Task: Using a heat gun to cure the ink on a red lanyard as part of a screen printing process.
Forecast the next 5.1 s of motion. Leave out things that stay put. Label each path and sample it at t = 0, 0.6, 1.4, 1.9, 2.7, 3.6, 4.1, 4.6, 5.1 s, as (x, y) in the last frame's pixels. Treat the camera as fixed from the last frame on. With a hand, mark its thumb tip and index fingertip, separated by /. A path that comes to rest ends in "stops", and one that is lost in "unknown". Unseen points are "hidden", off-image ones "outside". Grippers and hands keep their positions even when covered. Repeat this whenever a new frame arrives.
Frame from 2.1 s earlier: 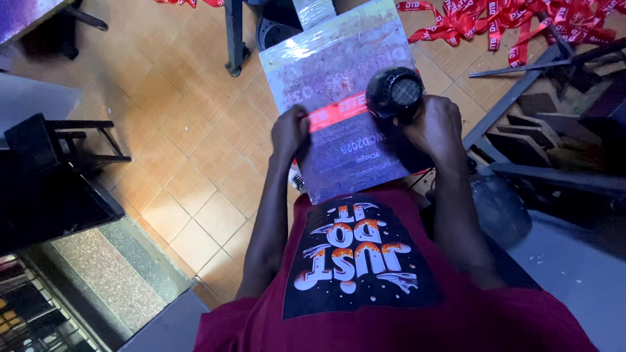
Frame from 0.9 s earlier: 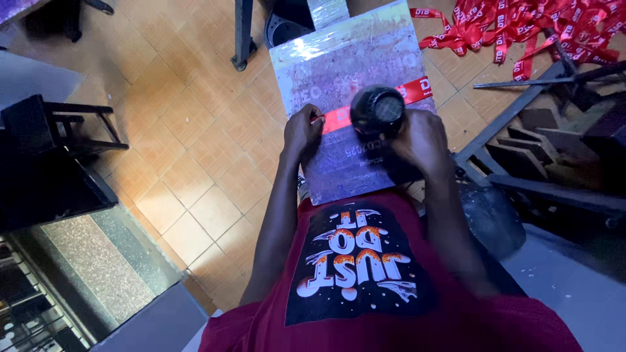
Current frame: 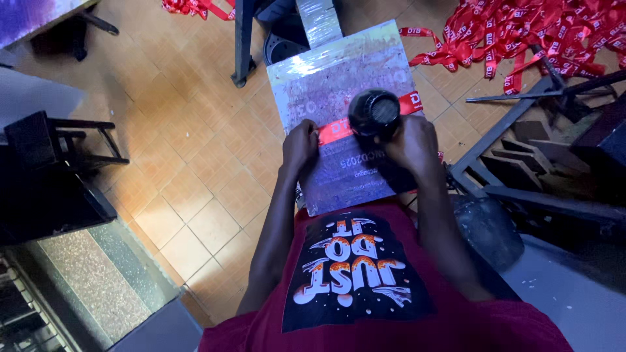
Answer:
black heat gun: (375, 114) (400, 106) (380, 120) (355, 139) (372, 125) (398, 116) (352, 122) (353, 119) (355, 129)
red lanyard with white DTB print: (344, 127) (357, 123) (349, 130) (377, 116) (343, 131) (353, 122) (378, 106) (326, 130) (328, 128)
left hand: (316, 131)/(316, 131) (338, 129)/(339, 119) (319, 137)/(315, 128) (322, 146)/(316, 128) (324, 145)/(315, 128) (317, 132)/(311, 123) (316, 137)/(316, 127) (314, 136)/(309, 126) (313, 132)/(310, 127)
right hand: (377, 140)/(391, 132) (395, 133)/(411, 130) (384, 141)/(398, 136) (366, 158)/(375, 153) (372, 149)/(383, 147) (395, 141)/(413, 138) (361, 145)/(373, 138) (357, 140)/(371, 138) (361, 152)/(374, 146)

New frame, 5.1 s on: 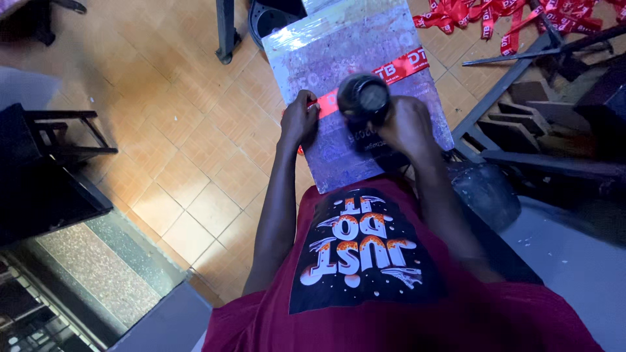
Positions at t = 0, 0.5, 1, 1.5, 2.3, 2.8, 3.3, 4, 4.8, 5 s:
black heat gun: (365, 100) (369, 83) (373, 90) (394, 79) (371, 93) (366, 93) (378, 86) (376, 94) (368, 93) (375, 88)
red lanyard with white DTB print: (334, 101) (337, 99) (338, 98) (352, 95) (336, 102) (333, 102) (342, 100) (340, 99) (335, 107) (340, 105)
left hand: (318, 106)/(314, 101) (318, 105)/(313, 99) (321, 109)/(318, 97) (311, 114)/(312, 103) (330, 112)/(326, 95) (328, 114)/(323, 96) (329, 113)/(324, 96) (325, 112)/(325, 96) (328, 113)/(327, 95) (317, 117)/(318, 106)
right hand: (373, 124)/(386, 116) (372, 110)/(387, 105) (377, 118)/(389, 109) (396, 104)/(409, 99) (375, 121)/(390, 110) (370, 116)/(385, 110) (380, 109)/(394, 103) (381, 122)/(394, 109) (373, 118)/(385, 106) (380, 114)/(394, 107)

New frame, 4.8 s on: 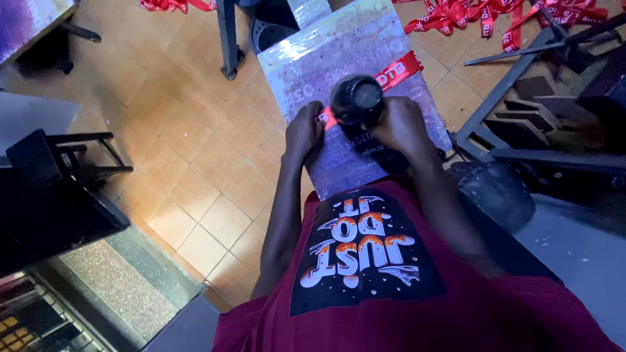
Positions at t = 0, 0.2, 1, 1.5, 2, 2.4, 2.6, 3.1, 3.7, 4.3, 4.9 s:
black heat gun: (358, 101) (365, 96) (372, 97) (366, 96) (357, 101) (362, 104) (368, 98) (372, 97) (363, 105) (359, 112) (351, 104)
red lanyard with white DTB print: (330, 116) (335, 114) (342, 110) (338, 113) (331, 116) (332, 115) (338, 114) (340, 109) (332, 114) (329, 115) (322, 117)
left hand: (323, 122)/(321, 105) (313, 126)/(314, 116) (321, 127)/(315, 108) (320, 129)/(314, 109) (319, 127)/(313, 110) (323, 117)/(319, 97) (326, 117)/(322, 96) (319, 123)/(315, 103) (318, 120)/(312, 113) stops
right hand: (365, 124)/(376, 112) (371, 120)/(385, 112) (379, 119)/(392, 117) (370, 117)/(386, 112) (367, 124)/(379, 118) (368, 126)/(382, 121) (372, 120)/(387, 113) (375, 123)/(390, 110) (371, 126)/(383, 120) (370, 132)/(380, 127) (360, 125)/(373, 118)

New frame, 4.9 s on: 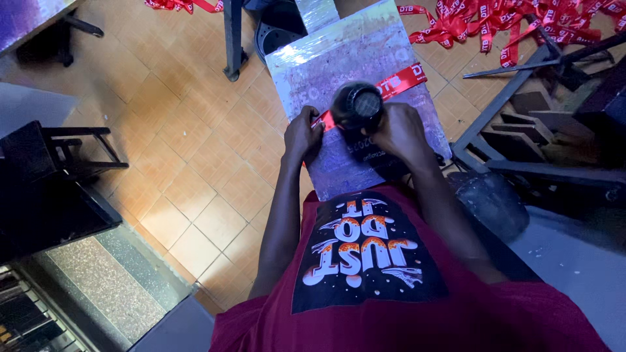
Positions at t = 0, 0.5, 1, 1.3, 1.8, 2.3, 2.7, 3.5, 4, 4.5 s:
black heat gun: (358, 108) (373, 106) (399, 90) (375, 99) (381, 96) (374, 103) (385, 102) (377, 110) (380, 100) (400, 90)
red lanyard with white DTB print: (328, 119) (341, 115) (354, 108) (342, 116) (348, 113) (342, 117) (351, 112) (345, 116) (348, 112) (354, 106)
left hand: (323, 125)/(316, 114) (326, 127)/(322, 112) (311, 133)/(307, 118) (330, 123)/(330, 110) (331, 125)/(327, 112) (331, 127)/(327, 112) (331, 126)/(327, 112) (331, 127)/(327, 112) (330, 126)/(328, 111) (315, 123)/(312, 113)
right hand: (366, 128)/(379, 122) (378, 129)/(393, 123) (398, 115)/(415, 110) (377, 123)/(392, 115) (383, 122)/(398, 113) (380, 126)/(392, 116) (390, 125)/(403, 120) (384, 129)/(397, 124) (389, 121)/(400, 117) (400, 117)/(415, 109)

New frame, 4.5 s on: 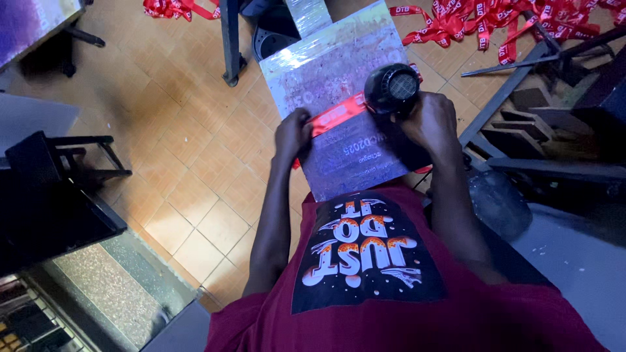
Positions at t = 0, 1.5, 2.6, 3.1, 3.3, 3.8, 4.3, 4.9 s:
black heat gun: (393, 90) (372, 100) (366, 101) (384, 90) (376, 92) (368, 103) (384, 102) (360, 109)
red lanyard with white DTB print: (349, 108) (341, 116) (335, 118) (347, 110) (343, 112) (337, 115) (351, 110) (331, 122)
left hand: (311, 126)/(308, 115) (325, 130)/(321, 116) (331, 125)/(329, 108) (316, 130)/(313, 114) (331, 121)/(330, 105) (327, 123)/(323, 109) (323, 128)/(320, 116) (323, 130)/(319, 117)
right hand: (394, 117)/(409, 109) (382, 126)/(394, 116) (376, 126)/(386, 116) (388, 113)/(403, 107) (381, 115)/(395, 108) (375, 127)/(387, 117) (390, 124)/(403, 121) (368, 133)/(381, 123)

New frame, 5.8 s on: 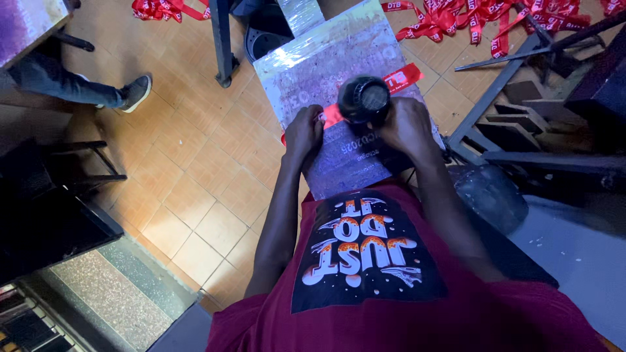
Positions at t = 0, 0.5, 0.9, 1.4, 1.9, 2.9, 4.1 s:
black heat gun: (365, 102) (367, 107) (379, 95) (364, 104) (366, 103) (404, 77) (400, 83)
red lanyard with white DTB print: (334, 114) (334, 114) (346, 109) (332, 115) (332, 117) (354, 102) (351, 104)
right hand: (372, 123)/(385, 114) (373, 132)/(387, 122) (383, 118)/(399, 113) (372, 125)/(385, 117) (375, 127)/(386, 118) (407, 103)/(421, 98) (396, 111)/(413, 108)

